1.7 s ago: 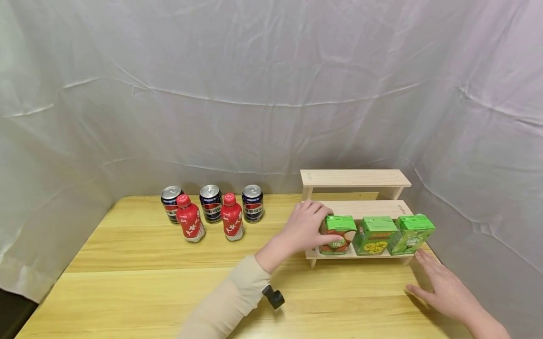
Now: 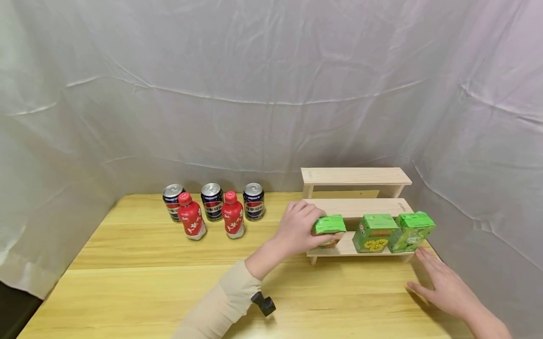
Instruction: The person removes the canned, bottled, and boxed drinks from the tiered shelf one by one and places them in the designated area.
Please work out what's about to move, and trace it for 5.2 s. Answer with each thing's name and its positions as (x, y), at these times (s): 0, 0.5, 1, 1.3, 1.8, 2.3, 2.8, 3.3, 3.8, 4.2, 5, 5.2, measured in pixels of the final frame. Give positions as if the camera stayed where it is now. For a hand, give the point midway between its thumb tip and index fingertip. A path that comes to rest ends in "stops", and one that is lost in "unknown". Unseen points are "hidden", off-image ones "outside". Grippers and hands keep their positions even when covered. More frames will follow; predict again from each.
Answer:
green and brown juice carton: (328, 231) (305, 234) (271, 242) (255, 246) (225, 248) (197, 248) (176, 249) (166, 249) (161, 246) stops
left hand: (332, 228) (309, 232) (275, 240) (258, 243) (230, 246) (201, 244) (182, 244) (169, 244) (161, 240) (161, 238) (160, 232) (164, 230)

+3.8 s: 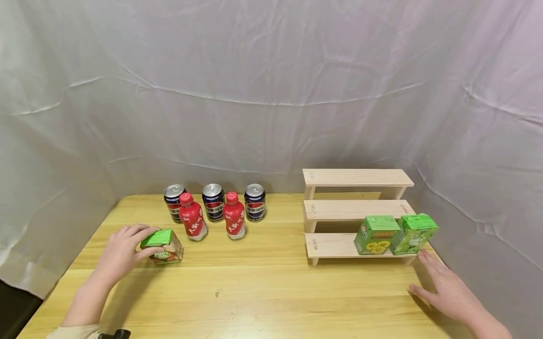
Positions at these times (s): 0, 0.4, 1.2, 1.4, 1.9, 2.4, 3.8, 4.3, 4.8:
left hand: (162, 241) (162, 238) (161, 232) (165, 231) (191, 226) (233, 227) (326, 217) (351, 218) (370, 217)

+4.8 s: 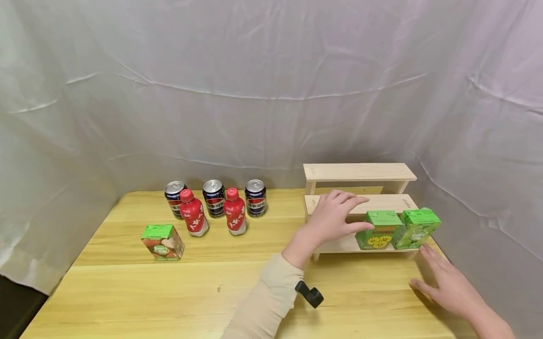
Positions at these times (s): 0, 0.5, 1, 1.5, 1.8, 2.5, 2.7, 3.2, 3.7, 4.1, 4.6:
green carton with yellow flowers: (379, 230) (379, 230) (381, 230) (381, 229) (382, 230) (377, 229) (373, 227) (353, 224) (327, 226) (303, 227) (273, 227)
left hand: (372, 213) (381, 218) (385, 222) (385, 222) (385, 224) (380, 223) (376, 222) (356, 221) (330, 224) (307, 225) (278, 226)

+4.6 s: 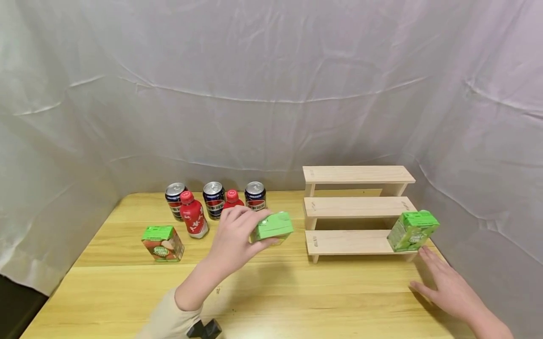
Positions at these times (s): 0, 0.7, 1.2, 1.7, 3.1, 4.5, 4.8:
green carton with yellow flowers: (272, 228) (246, 238) (231, 246) (219, 250) (212, 247) stops
left hand: (277, 227) (249, 237) (234, 244) (223, 247) (213, 238) (260, 212) (284, 206)

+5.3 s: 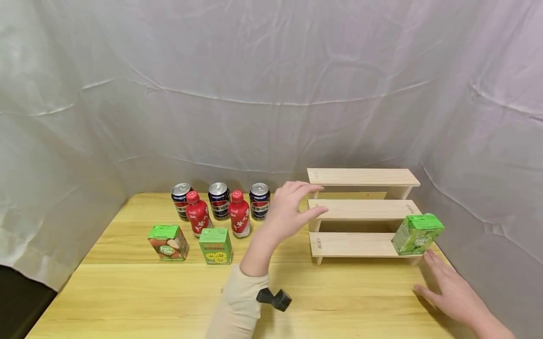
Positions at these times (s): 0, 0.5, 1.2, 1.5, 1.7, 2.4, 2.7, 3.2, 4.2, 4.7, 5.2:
green grape juice carton: (418, 234) (418, 234) (418, 234) (418, 234) (418, 234) (420, 234) (419, 234) (416, 233) (386, 232) (357, 228) (322, 229)
left hand: (326, 199) (356, 199) (377, 211) (393, 217) (400, 222) (420, 227) (421, 225) (420, 223) (385, 226) (358, 225) (320, 227)

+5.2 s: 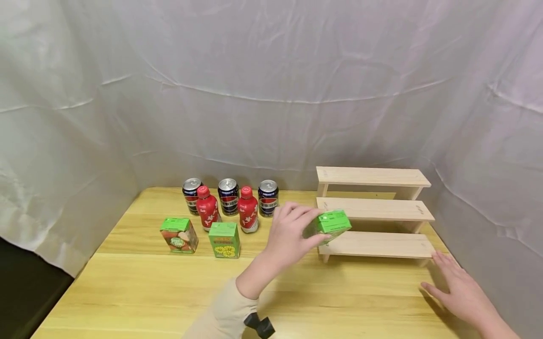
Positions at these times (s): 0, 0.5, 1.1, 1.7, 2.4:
green grape juice carton: (329, 227) (299, 230) (286, 237) (284, 241) (274, 240)
left hand: (328, 224) (300, 229) (286, 232) (285, 234) (271, 230)

